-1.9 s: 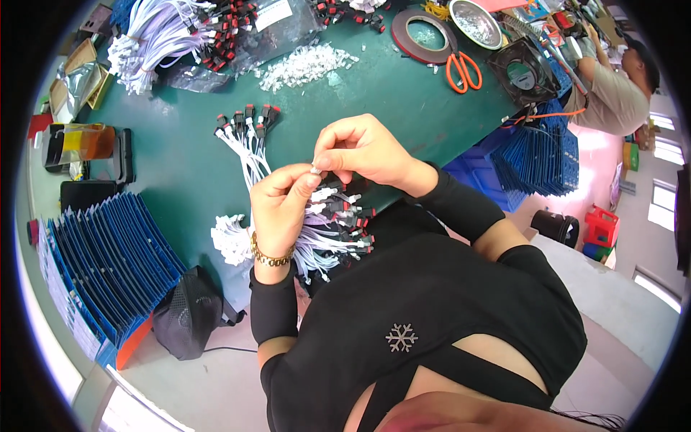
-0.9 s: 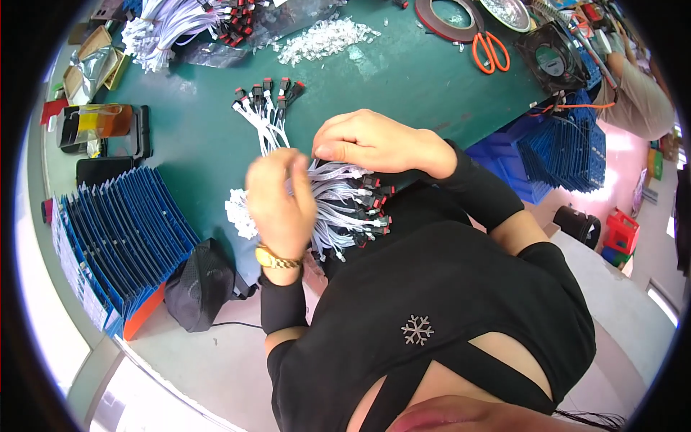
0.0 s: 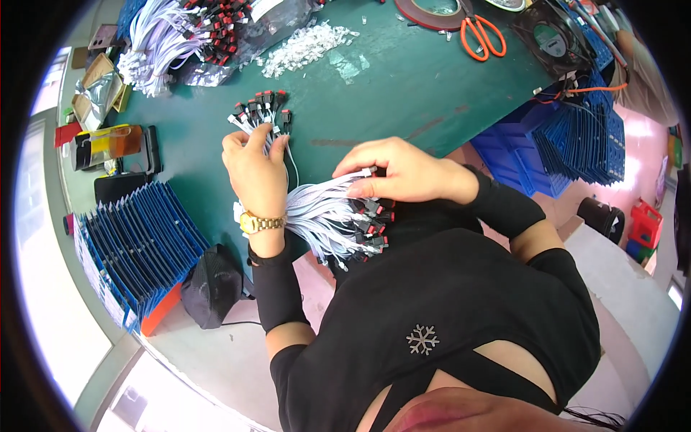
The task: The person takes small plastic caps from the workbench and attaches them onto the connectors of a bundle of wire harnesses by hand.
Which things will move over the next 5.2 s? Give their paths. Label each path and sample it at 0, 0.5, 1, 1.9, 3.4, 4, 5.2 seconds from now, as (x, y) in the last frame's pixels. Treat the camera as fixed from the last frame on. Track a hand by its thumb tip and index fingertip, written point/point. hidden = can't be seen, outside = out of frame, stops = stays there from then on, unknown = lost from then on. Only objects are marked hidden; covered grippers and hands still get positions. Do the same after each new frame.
bundle of white wire harnesses with red-black switches: (311, 211) (329, 202) (332, 200) (322, 206) (321, 208) (311, 207) (328, 199)
left hand: (277, 141)/(267, 130) (295, 127)/(291, 122) (332, 142)/(330, 137) (311, 147)/(305, 141) (310, 139)/(311, 138) (266, 129)/(251, 140) (304, 127)/(308, 126)
right hand: (352, 194)/(342, 178) (363, 22)/(357, 13) (363, 26)/(367, 19) (301, 129)/(299, 129) (303, 136)/(305, 138) (322, 133)/(313, 131) (353, 37)/(353, 31)

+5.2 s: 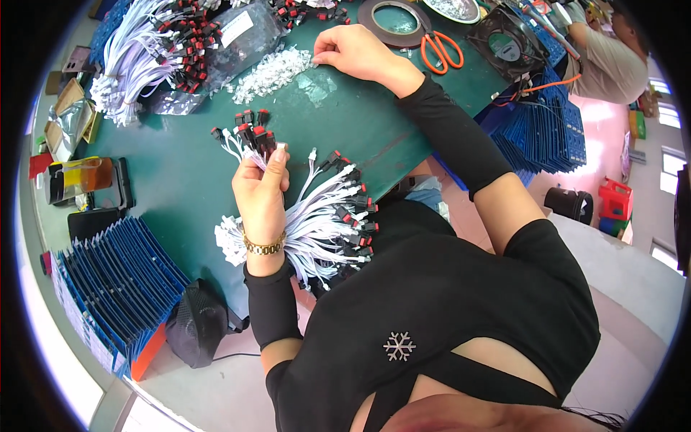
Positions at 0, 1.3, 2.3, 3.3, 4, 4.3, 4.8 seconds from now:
small clear plastic cap: (313, 63) (282, 149) (285, 157) (293, 167) hidden hidden hidden
left hand: (279, 151)/(282, 150) (283, 158)/(287, 153) (285, 162)/(289, 157) (294, 166)/(301, 172) (279, 154)/(281, 148) (286, 154)/(286, 148) (271, 153)/(282, 152)
right hand: (320, 59)/(319, 53) (292, 141)/(285, 142) (302, 141)/(288, 146) (304, 156)/(295, 158) (321, 146)/(310, 150) (334, 193)/(329, 192) (323, 73)/(315, 69)

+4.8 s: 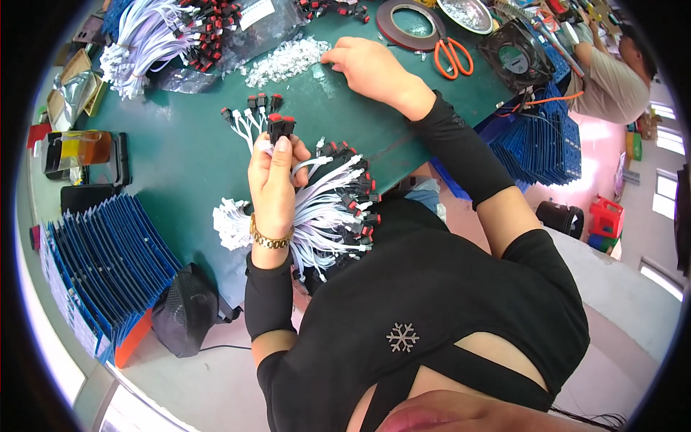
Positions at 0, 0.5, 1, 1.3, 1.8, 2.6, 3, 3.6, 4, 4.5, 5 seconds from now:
small clear plastic cap: (322, 59) (312, 88) (301, 128) (306, 129) hidden hidden (318, 137) (318, 138) (320, 141) (321, 142) (323, 149)
left hand: (281, 138)/(292, 139) (306, 145)/(306, 144) (293, 138)/(301, 141) (296, 142)/(298, 138) (314, 153)/(311, 145) (305, 151)/(309, 141) (312, 151)/(315, 147) (309, 151)/(312, 150) (314, 152)/(316, 153) (315, 155)/(317, 154) (319, 158)/(321, 158)
right hand: (336, 67)/(329, 62) (290, 125)/(283, 117) (312, 129)/(307, 121) (317, 131)/(314, 123) (319, 138)/(314, 130) (319, 135)/(315, 129) (328, 131)/(321, 128) (330, 137)/(323, 132) (331, 137)/(328, 134) (329, 141)/(328, 138) (331, 148)/(330, 144)

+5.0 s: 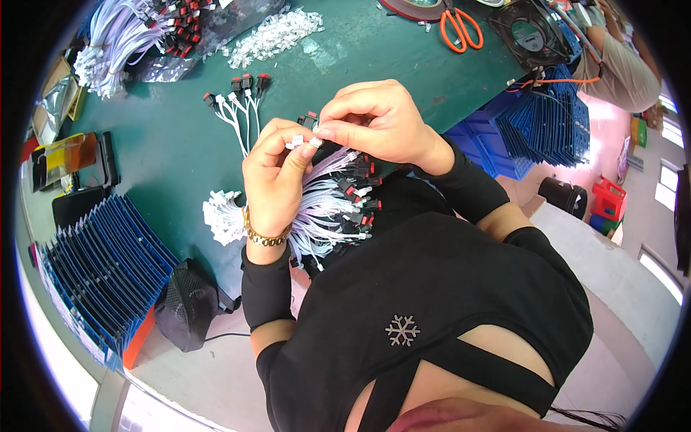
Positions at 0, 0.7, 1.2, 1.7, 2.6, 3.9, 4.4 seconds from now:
right hand: (325, 132)/(324, 127) (329, 129)/(327, 129) (327, 131)/(324, 130) (322, 131)/(320, 131) (320, 128)/(316, 128) (318, 130)/(314, 130) (314, 127)/(310, 128)

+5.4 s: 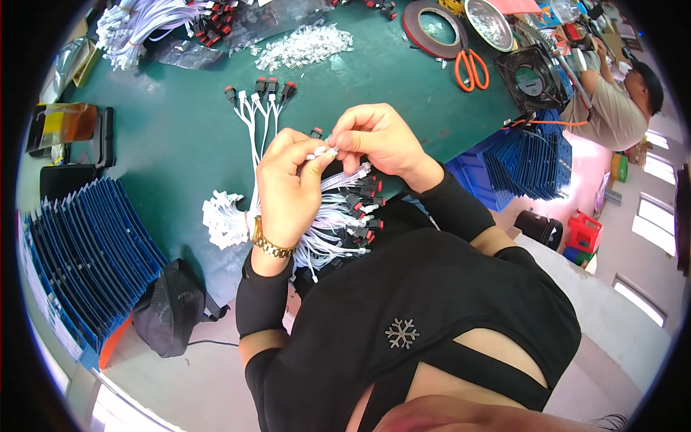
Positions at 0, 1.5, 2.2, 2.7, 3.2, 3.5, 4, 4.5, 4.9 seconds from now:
small clear plastic cap: hidden hidden hidden hidden hidden hidden (342, 44) (329, 140) (321, 153)
right hand: (339, 137)/(334, 141) (342, 126)/(334, 129) (335, 136)/(328, 134) (337, 138)/(330, 138) (329, 152)/(326, 151) (341, 154)/(336, 150) (352, 44)/(349, 37) (334, 128)/(324, 127) (333, 150)/(326, 148)

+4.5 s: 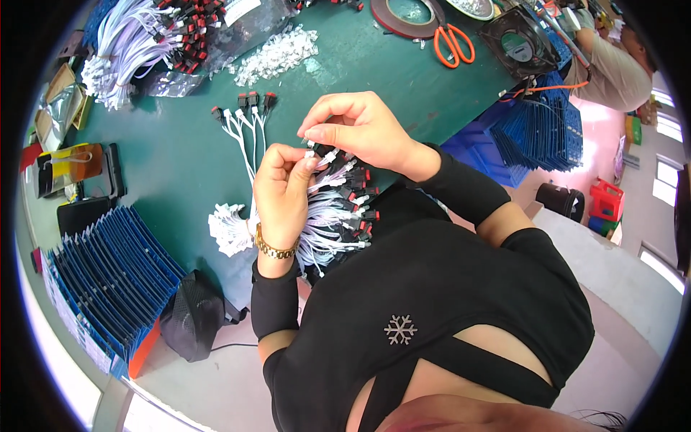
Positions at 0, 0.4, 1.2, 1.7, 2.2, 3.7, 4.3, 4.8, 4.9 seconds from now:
small clear plastic cap: (309, 143) (305, 156) (306, 159) (308, 160) (309, 160) (311, 154) (323, 164) hidden hidden
left hand: (310, 156)/(307, 157) (307, 164)/(301, 161) (309, 166)/(304, 163) (312, 165)/(309, 165) (315, 166)/(311, 169) (312, 158)/(312, 149) (321, 165)/(327, 162) (311, 170)/(316, 172) (310, 163)/(315, 168)
right hand: (311, 130)/(302, 131) (314, 151)/(309, 150) (317, 152)/(314, 147) (315, 155)/(317, 151) (316, 154)/(316, 153) (318, 149)/(317, 145) (339, 154)/(326, 156) (336, 159)/(325, 172) (331, 154)/(326, 161)

